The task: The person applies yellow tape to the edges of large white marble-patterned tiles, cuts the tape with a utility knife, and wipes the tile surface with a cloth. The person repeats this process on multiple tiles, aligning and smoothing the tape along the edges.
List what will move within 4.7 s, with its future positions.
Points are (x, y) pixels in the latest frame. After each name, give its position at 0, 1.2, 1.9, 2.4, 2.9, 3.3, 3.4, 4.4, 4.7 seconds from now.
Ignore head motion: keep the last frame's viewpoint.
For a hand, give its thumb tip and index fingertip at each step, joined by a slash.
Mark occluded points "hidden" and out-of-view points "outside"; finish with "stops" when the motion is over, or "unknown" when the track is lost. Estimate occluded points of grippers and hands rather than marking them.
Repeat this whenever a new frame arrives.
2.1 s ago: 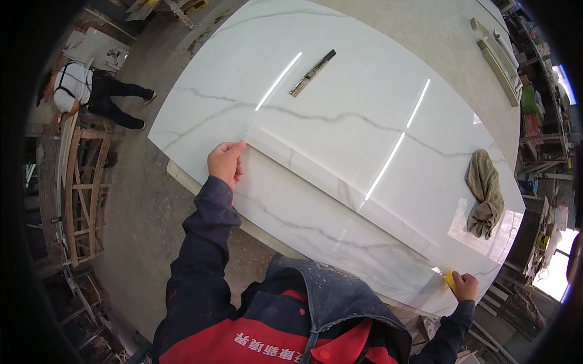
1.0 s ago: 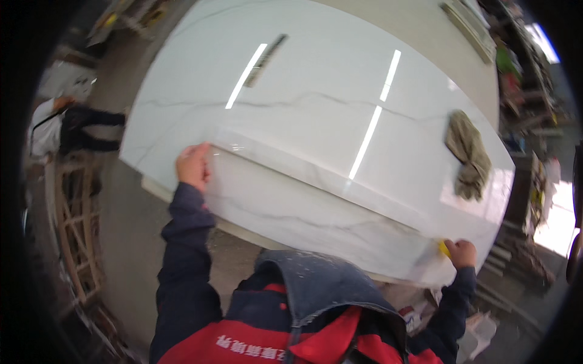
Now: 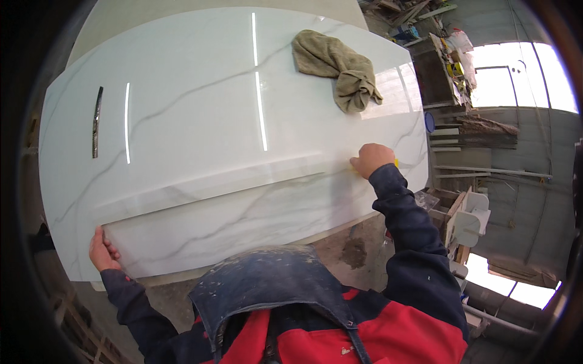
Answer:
yellow tape roll: (383, 163) (365, 166) (366, 164) (365, 166) (360, 166) (360, 164) (360, 162) (376, 153) (376, 153)
left hand: (97, 226)/(102, 231) (150, 223)/(126, 212) (124, 227)/(95, 218) (228, 213)/(195, 185) (314, 194)/(296, 163) (325, 187)/(312, 158) (325, 186)/(314, 157) (122, 238)/(96, 233) (121, 232)/(91, 228)
right hand: (354, 159)/(365, 159) (361, 157)/(378, 155) (362, 156)/(379, 154) (358, 156)/(374, 152) (349, 157)/(361, 154) (349, 152)/(357, 149) (349, 151)/(357, 148) (339, 133)/(345, 125) (198, 138)/(204, 126)

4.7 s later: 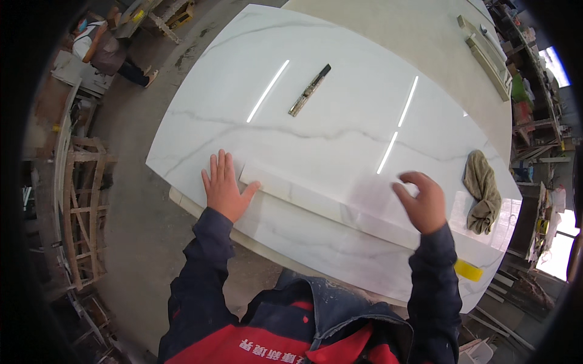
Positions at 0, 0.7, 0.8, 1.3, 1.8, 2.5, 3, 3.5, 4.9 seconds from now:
yellow tape roll: (468, 270) (468, 270) (468, 270) (468, 270) (467, 270) (466, 271) (466, 271) (457, 193) (427, 163)
utility knife: (310, 89) (325, 98) (367, 123) (443, 279) (440, 269) (440, 268) (433, 297) (438, 289) (456, 268)
long white marble edge strip: (314, 268) (314, 268) (314, 268) (314, 268) (314, 268) (314, 268) (314, 268) (314, 268) (332, 244)
left hand: (251, 183)/(223, 154) (206, 168)/(195, 144) (242, 154)/(241, 126) (460, 252)/(464, 245) (458, 260)/(457, 259) (461, 266)/(461, 265) (464, 266)/(462, 264) (442, 192)/(446, 182) (157, 162)/(156, 145)
right hand: (397, 186)/(404, 180) (325, 113)/(328, 111) (361, 148)/(363, 139) (426, 292)/(434, 281) (423, 284)/(431, 272) (422, 281)/(430, 270) (414, 313)/(423, 301) (422, 300)/(427, 288) (411, 287)/(411, 288)

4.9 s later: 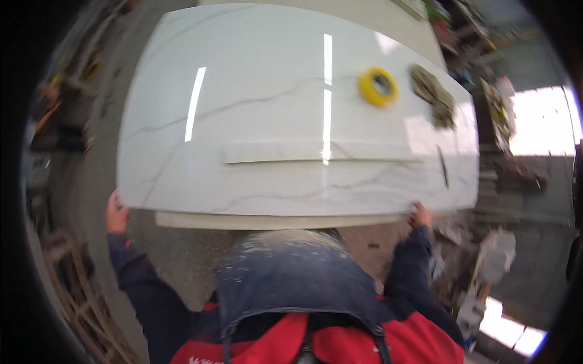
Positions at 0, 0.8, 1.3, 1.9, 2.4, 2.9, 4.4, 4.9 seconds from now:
long white marble edge strip: (319, 209) (326, 212) (325, 210) (292, 210) (291, 209) (347, 209) (340, 207) (291, 211)

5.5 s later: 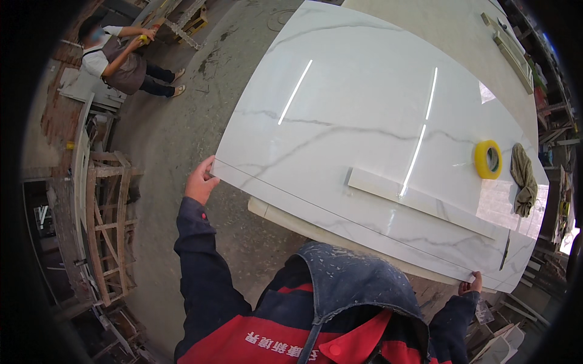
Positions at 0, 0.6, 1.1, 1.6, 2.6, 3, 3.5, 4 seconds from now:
long white marble edge strip: (369, 240) (369, 239) (369, 237) (371, 238) (370, 239) (370, 239) (403, 245) (432, 251)
left hand: (217, 180)/(213, 157) (217, 180)/(213, 156) (219, 179)/(215, 156) (219, 180)/(214, 157) (218, 179)/(216, 157) (219, 179)/(214, 155) (206, 168)/(204, 150) (215, 146)/(201, 129)
right hand: (475, 271)/(471, 276) (475, 270)/(471, 276) (475, 270)/(471, 276) (475, 270)/(472, 277) (474, 271)/(471, 279) (474, 272)/(471, 280) (468, 268)/(466, 272) (462, 294)/(465, 295)

